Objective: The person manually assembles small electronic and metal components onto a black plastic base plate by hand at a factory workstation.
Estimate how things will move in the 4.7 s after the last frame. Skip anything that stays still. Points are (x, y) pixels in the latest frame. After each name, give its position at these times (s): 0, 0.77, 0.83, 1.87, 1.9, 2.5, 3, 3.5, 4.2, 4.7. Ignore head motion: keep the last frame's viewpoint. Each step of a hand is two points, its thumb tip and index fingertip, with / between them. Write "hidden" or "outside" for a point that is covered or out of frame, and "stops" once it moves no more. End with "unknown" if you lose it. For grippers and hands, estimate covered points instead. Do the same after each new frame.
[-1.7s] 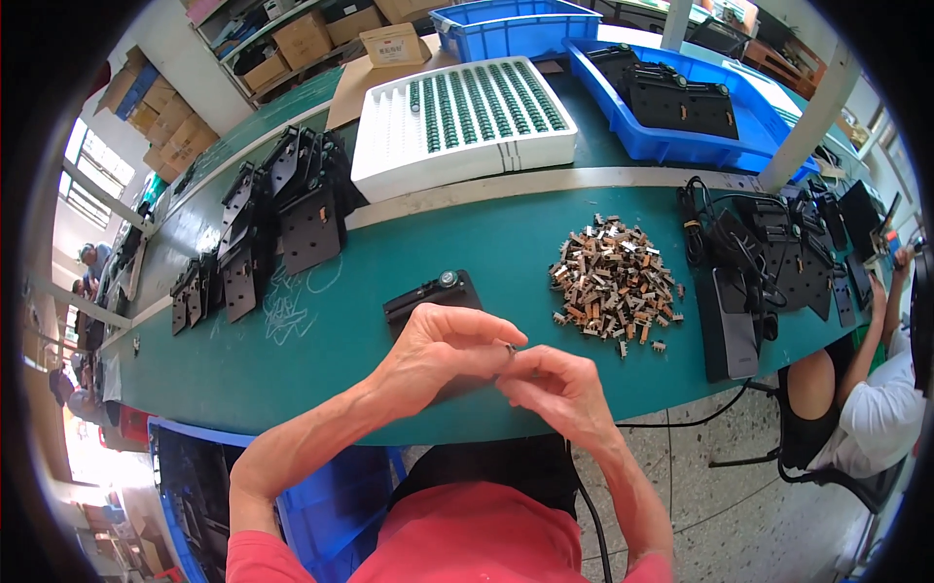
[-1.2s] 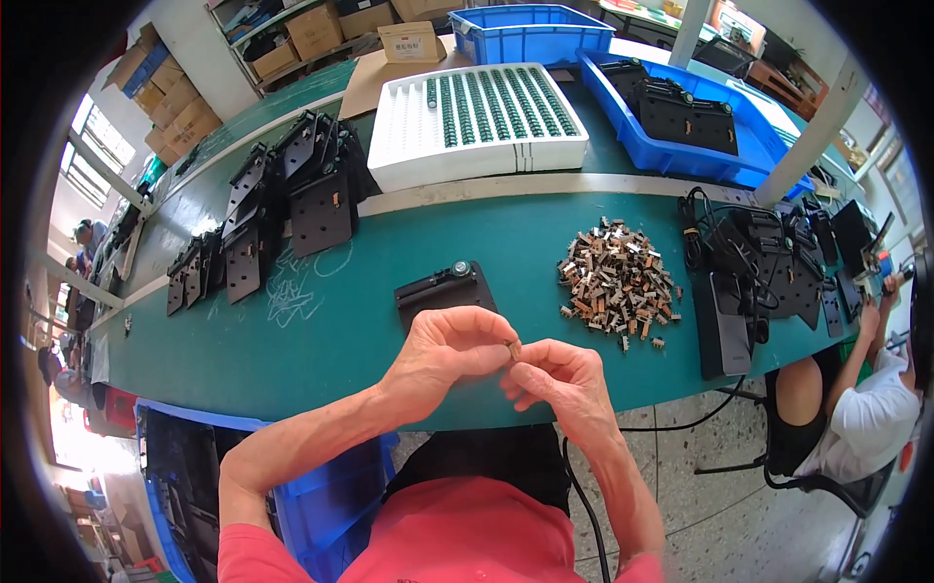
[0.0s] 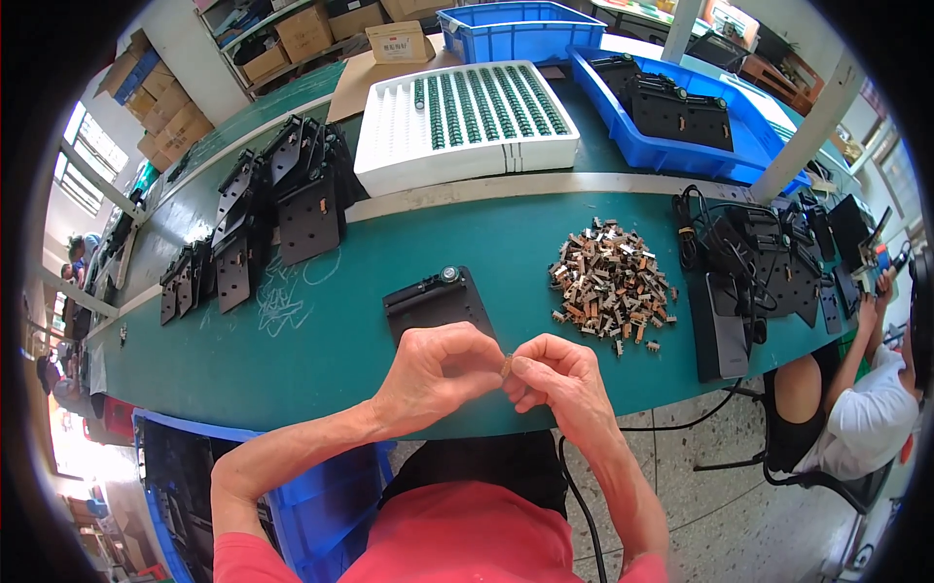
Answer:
black plastic base plate: (441, 321) (441, 321) (441, 321) (441, 321) (441, 321) (441, 321) (441, 321) (431, 333) (397, 296) (454, 191)
small brown and metal slide switch: (506, 367) hidden hidden (470, 317) (469, 318) (471, 320) (471, 317) (477, 318) (447, 277) (456, 176)
left hand: (494, 377)/(498, 367) (445, 348)/(449, 330) (443, 342)/(447, 323) (464, 330)/(466, 311) (464, 331)/(465, 311) (461, 335)/(465, 313) (405, 316)/(403, 279) (412, 317)/(408, 289) (371, 273)/(367, 251) (369, 178)/(368, 157)
right hand: (517, 359)/(513, 365) (508, 365)/(505, 367) (507, 366)/(508, 365) (504, 377)/(508, 358) (504, 377)/(508, 358) (509, 375)/(511, 359) (511, 373)/(512, 359) (514, 373)/(517, 359) (521, 371)/(521, 357) (537, 392)/(540, 379)

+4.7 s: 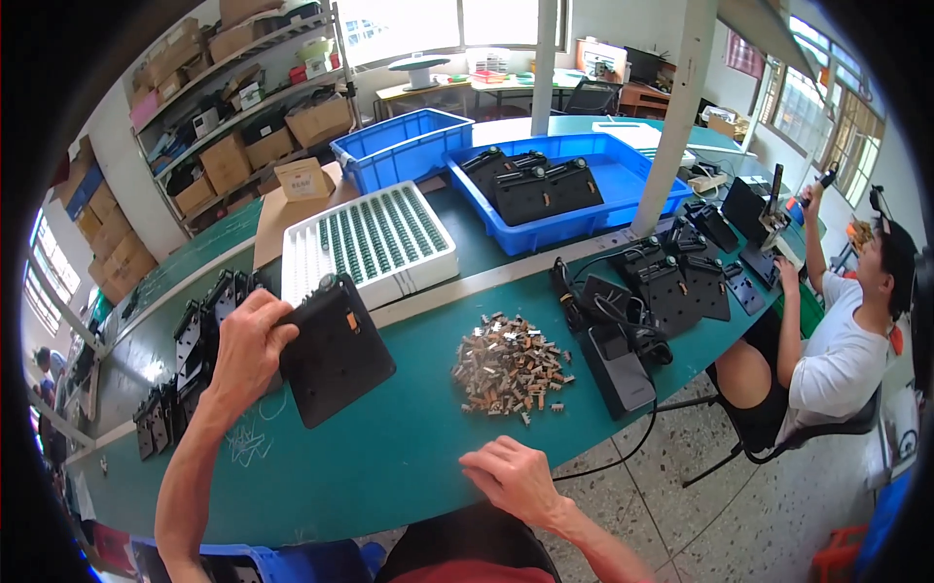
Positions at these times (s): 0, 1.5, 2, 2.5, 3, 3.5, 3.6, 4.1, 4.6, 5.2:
black plastic base plate: (333, 353) (490, 146) (440, 166) (499, 127) (535, 164) (540, 178) (539, 179) (537, 162) hidden hidden
small brown and metal slide switch: (352, 321) (501, 130) (456, 145) (509, 114) (544, 157) (548, 170) (548, 172) (554, 162) hidden hidden
left hand: (291, 331)/(287, 314) (451, 137)/(439, 137) (393, 153)/(386, 145) (469, 119)/(457, 118) (508, 148)/(504, 146) (515, 166)/(507, 161) (514, 168)/(507, 163) (505, 142)/(497, 133) (301, 290)/(303, 255) outside
right hand: (471, 473)/(469, 462) (482, 479)/(481, 466) (479, 465)/(480, 455) (487, 483)/(479, 475) (488, 472)/(474, 473) (485, 465)/(474, 467) (485, 462)/(474, 465) (494, 474)/(482, 470) (506, 461)/(496, 450) (457, 451)/(449, 446)

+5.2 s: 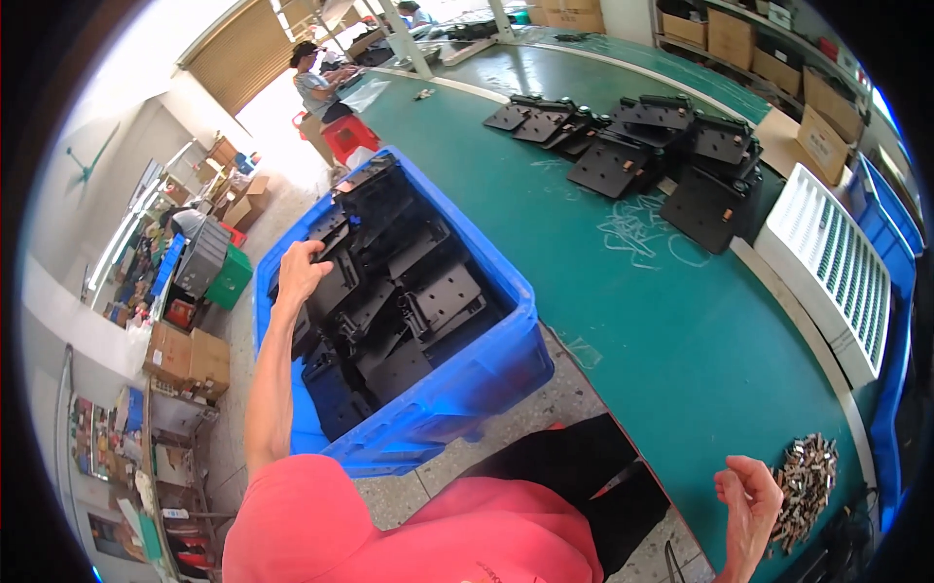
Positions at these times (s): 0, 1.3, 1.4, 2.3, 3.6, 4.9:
left hand: (326, 267)/(320, 247) (279, 279)/(276, 277) (275, 281)/(273, 281) (708, 341)/(703, 351) (725, 309)/(720, 312) (811, 215)/(814, 214)
right hand: (728, 476)/(729, 465) (736, 476)/(738, 470) (734, 476)/(736, 470) (748, 431)/(766, 402) (727, 440)/(747, 424) (711, 471)/(733, 448)

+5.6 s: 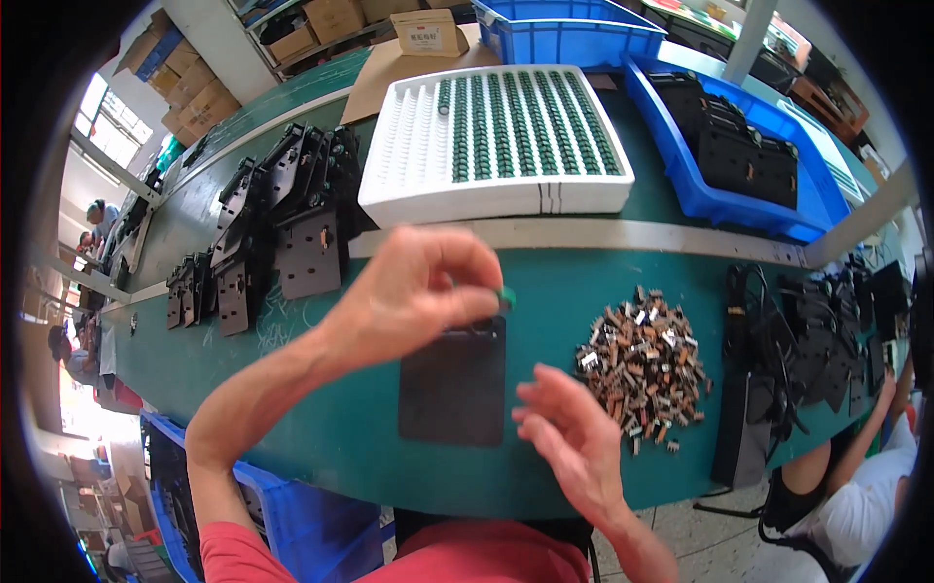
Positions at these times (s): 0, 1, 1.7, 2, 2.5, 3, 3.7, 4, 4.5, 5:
small round green bubble level: (506, 297) (503, 435) (493, 439) (492, 440) (457, 407) (449, 328) (487, 319) stops
left hand: (489, 302)/(492, 294) (500, 441)/(513, 420) (479, 445)/(493, 425) (482, 447)/(492, 420) (448, 414)/(461, 392) (442, 339)/(454, 316) (477, 327)/(491, 308) (476, 325)/(491, 304) (476, 327)/(491, 307) (473, 319)/(485, 304)
right hand: (528, 425)/(535, 373) (522, 431)/(512, 418) (514, 426)/(502, 412) (514, 428)/(504, 411) (504, 434)/(501, 410) (505, 443)/(486, 431) (518, 446)/(500, 436) (522, 442)/(505, 434) (522, 443)/(508, 433) unknown

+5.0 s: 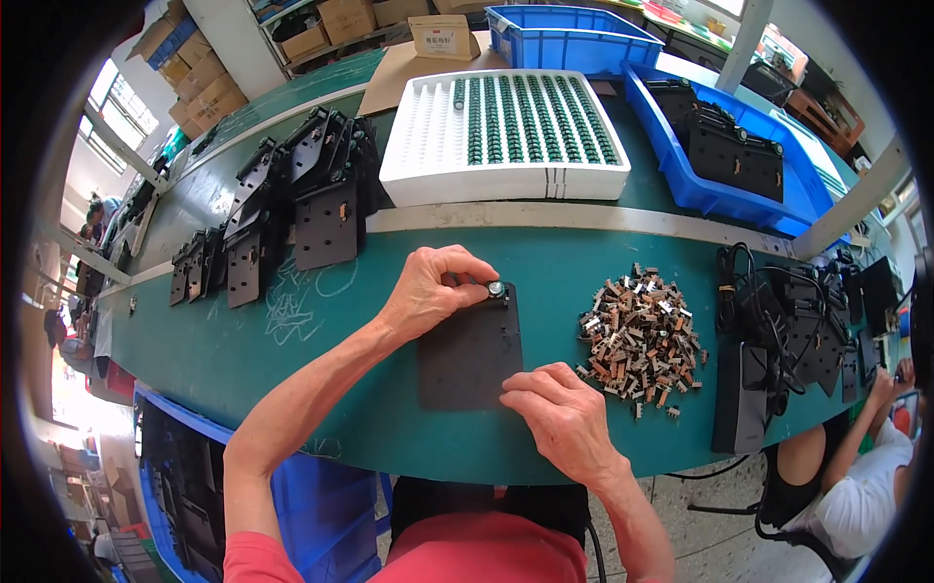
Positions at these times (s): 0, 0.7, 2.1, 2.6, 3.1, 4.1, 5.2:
small brown and metal slide switch: hidden hidden hidden (520, 407) (522, 405) (489, 360) (498, 335)
left hand: (483, 293)/(494, 280) (476, 296)/(489, 280) (554, 377)/(557, 373) (504, 409)/(506, 400) (508, 428)/(515, 408) (478, 380)/(492, 359) (490, 349)/(499, 329)

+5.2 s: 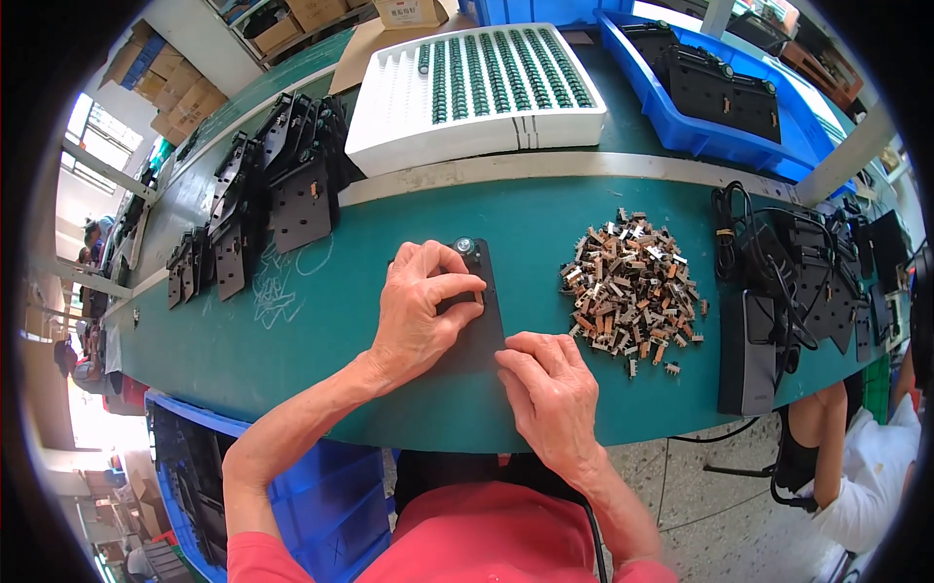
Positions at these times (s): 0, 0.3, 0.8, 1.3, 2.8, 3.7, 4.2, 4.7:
black plastic base plate: (464, 328) (464, 328) (464, 328) (464, 328) (464, 328) (438, 313) (391, 323) (421, 327)
small round green bubble level: (464, 245) (464, 245) (464, 245) (464, 245) (464, 245) (464, 246) (421, 248) (429, 248)
small brown and metal slide switch: (479, 296) (478, 299) (476, 296) (478, 297) (480, 299) (474, 296) (443, 294) (439, 300)
left hand: (472, 311)/(479, 289) (469, 313)/(477, 291) (470, 313)/(475, 290) (473, 316)/(477, 290) (435, 300)/(433, 269) (403, 275)/(400, 255) (374, 280)/(369, 263) (365, 281)/(364, 263)

